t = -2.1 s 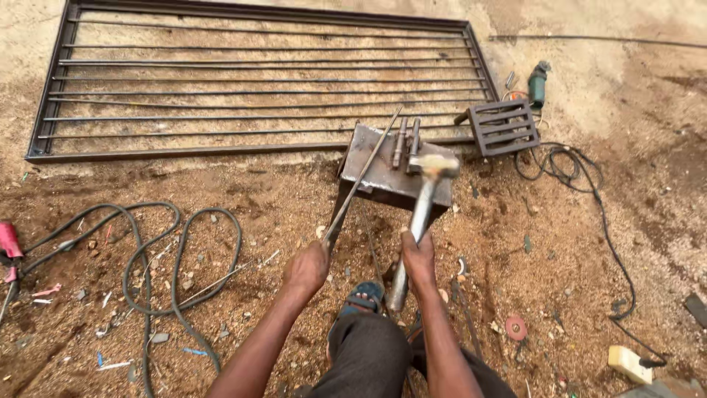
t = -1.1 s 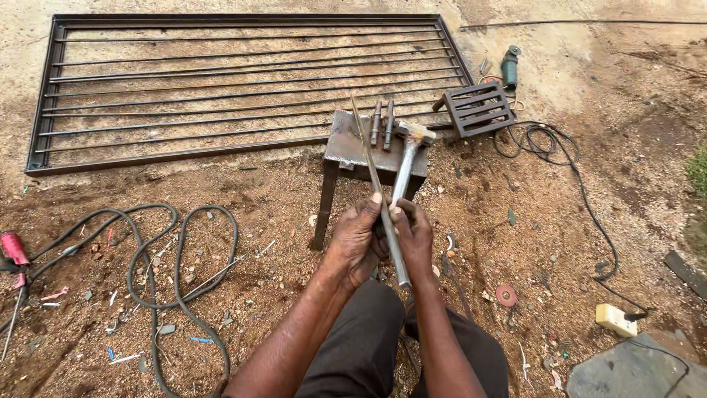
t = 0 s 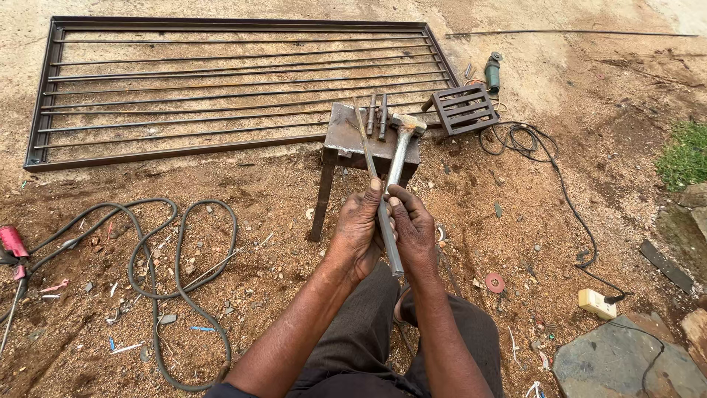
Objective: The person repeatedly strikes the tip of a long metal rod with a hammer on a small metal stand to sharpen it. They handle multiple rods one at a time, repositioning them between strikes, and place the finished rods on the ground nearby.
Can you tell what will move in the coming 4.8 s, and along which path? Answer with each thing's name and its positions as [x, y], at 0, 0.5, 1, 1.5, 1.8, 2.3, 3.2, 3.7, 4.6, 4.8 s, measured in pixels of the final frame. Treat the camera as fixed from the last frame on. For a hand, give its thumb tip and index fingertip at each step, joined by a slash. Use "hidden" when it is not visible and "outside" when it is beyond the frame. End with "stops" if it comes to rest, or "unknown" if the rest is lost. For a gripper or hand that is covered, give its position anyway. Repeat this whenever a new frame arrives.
long thin metal rod: [376, 186] [378, 206] [374, 220] [374, 218] [369, 221] [332, 207] [331, 207] [324, 219] [326, 179] [334, 188]
metal-handled hammer: [399, 158] [399, 158] [399, 158] [399, 158] [399, 158] [404, 159] [395, 111] [395, 120] [394, 165] [391, 170]
left hand: [372, 181]/[382, 200] [355, 180]/[358, 195] [361, 167]/[374, 173] [363, 161]/[371, 173] [366, 152]/[363, 157] [342, 185]/[338, 186] [326, 213]/[329, 222] [317, 228]/[320, 239] [325, 193]/[333, 200] [330, 182]/[341, 188]
right hand: [395, 201]/[390, 189] [381, 190]/[370, 191] [380, 208]/[361, 200] [380, 203]/[359, 195] [376, 204]/[356, 199] [400, 168]/[397, 176] [387, 152]/[400, 139] [385, 157]/[396, 150] [388, 174]/[383, 184] [390, 182]/[398, 180]

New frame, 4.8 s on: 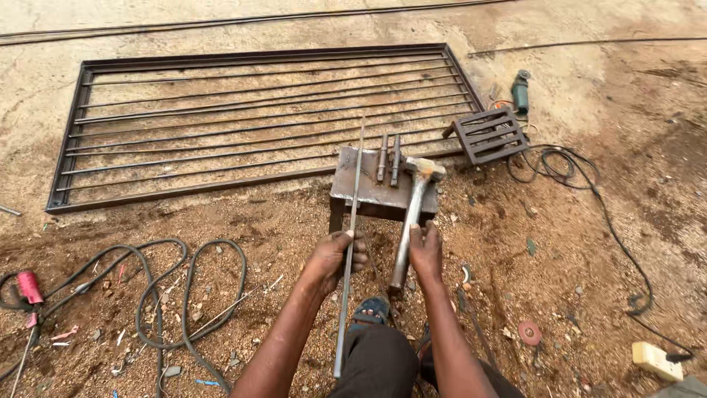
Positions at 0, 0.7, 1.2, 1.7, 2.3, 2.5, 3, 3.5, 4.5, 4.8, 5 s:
long thin metal rod: [351, 238] [393, 265] [399, 268] [399, 267] [344, 254] [340, 250] [333, 246] [329, 265] [346, 251] [384, 248] [384, 256]
metal-handled hammer: [413, 212] [417, 205] [417, 205] [417, 205] [417, 205] [417, 205] [434, 192] [399, 165] [418, 215] stops
left hand: [348, 231]/[359, 236] [381, 228]/[397, 239] [385, 232]/[397, 238] [384, 222]/[392, 233] [348, 244]/[348, 243] [343, 246]/[341, 242] [331, 243]/[339, 247] [325, 264]/[338, 272] [355, 211]/[356, 214] [378, 193]/[380, 194] [377, 194]/[381, 197]
right hand: [412, 226]/[421, 221] [388, 316]/[397, 300] [403, 323]/[418, 310] [403, 328]/[414, 322] [393, 293]/[405, 274] [417, 234]/[431, 229] [418, 225]/[431, 213] [396, 198]/[406, 188] [410, 222]/[415, 226] [383, 260]/[406, 236] [369, 292]/[385, 269]

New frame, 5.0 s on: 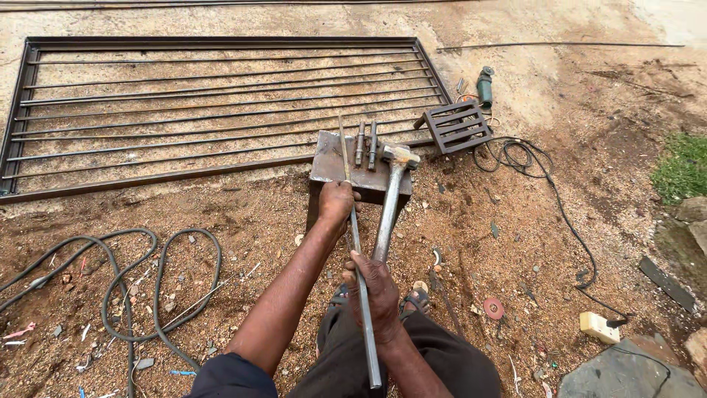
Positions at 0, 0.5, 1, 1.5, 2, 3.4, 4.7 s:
long thin metal rod: [357, 243] [428, 304] [428, 102] [337, 231] [373, 236] [373, 242] [312, 235]
left hand: [349, 183]/[354, 186] [360, 213]/[363, 189] [342, 248]/[341, 229] [337, 238]/[338, 227] [364, 209]/[375, 215] [359, 209]/[378, 215] [316, 232]/[312, 230]
right hand: [341, 277]/[357, 253] [480, 381]/[468, 336] [447, 247]/[447, 222] [439, 270]/[436, 253] [397, 292]/[367, 283] [401, 292]/[378, 306] [387, 204]/[387, 205]

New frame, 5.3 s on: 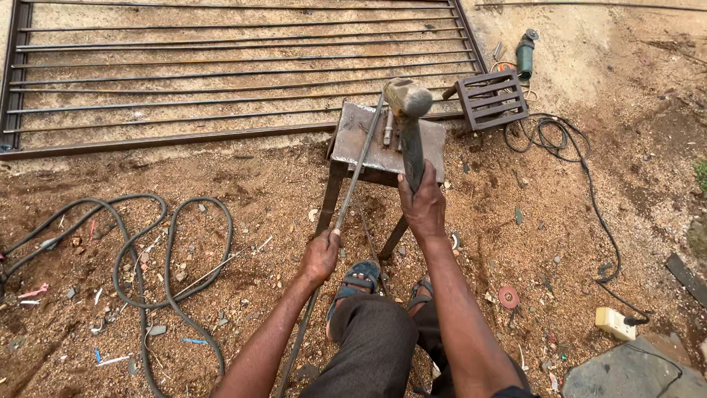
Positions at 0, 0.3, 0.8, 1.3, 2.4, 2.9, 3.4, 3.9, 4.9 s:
long thin metal rod: [335, 234] [328, 243] [326, 254] [320, 257] [375, 177] [394, 207] [399, 217] [397, 224] [238, 256]
metal-handled hammer: [413, 153] [409, 153] [421, 128] [416, 120] [424, 177] stops
left hand: [333, 233]/[338, 245] [326, 243]/[332, 258] [321, 257]/[327, 272] [315, 264]/[320, 279] [370, 188]/[380, 197] [384, 190]/[398, 194] [386, 199]/[402, 202] [385, 202]/[399, 204] [219, 371]/[213, 355]
right hand: [406, 178]/[416, 166] [398, 174]/[411, 160] [406, 158]/[419, 142] [403, 156]/[415, 143] [417, 199]/[427, 198] [417, 248]/[399, 252] [434, 271]/[404, 284] [430, 277]/[402, 288] [371, 291]/[362, 285]

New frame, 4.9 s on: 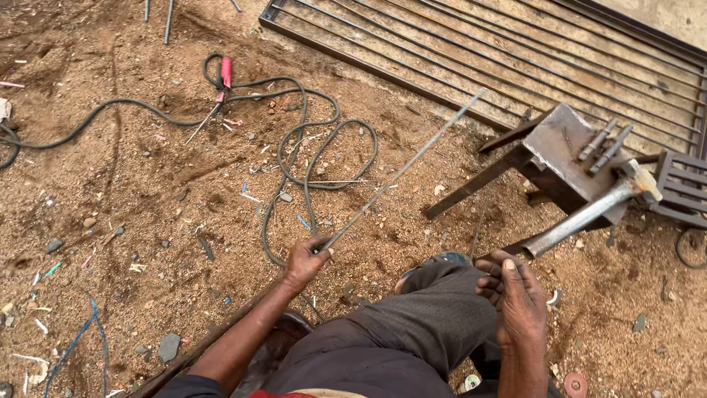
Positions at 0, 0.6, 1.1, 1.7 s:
left hand: [331, 251]/[332, 239] [251, 78]/[235, 57] [291, 289]/[286, 286] [312, 259]/[309, 252]
right hand: [506, 263]/[495, 257] [501, 294]/[493, 283] [532, 322]/[521, 307] [551, 313]/[543, 299]

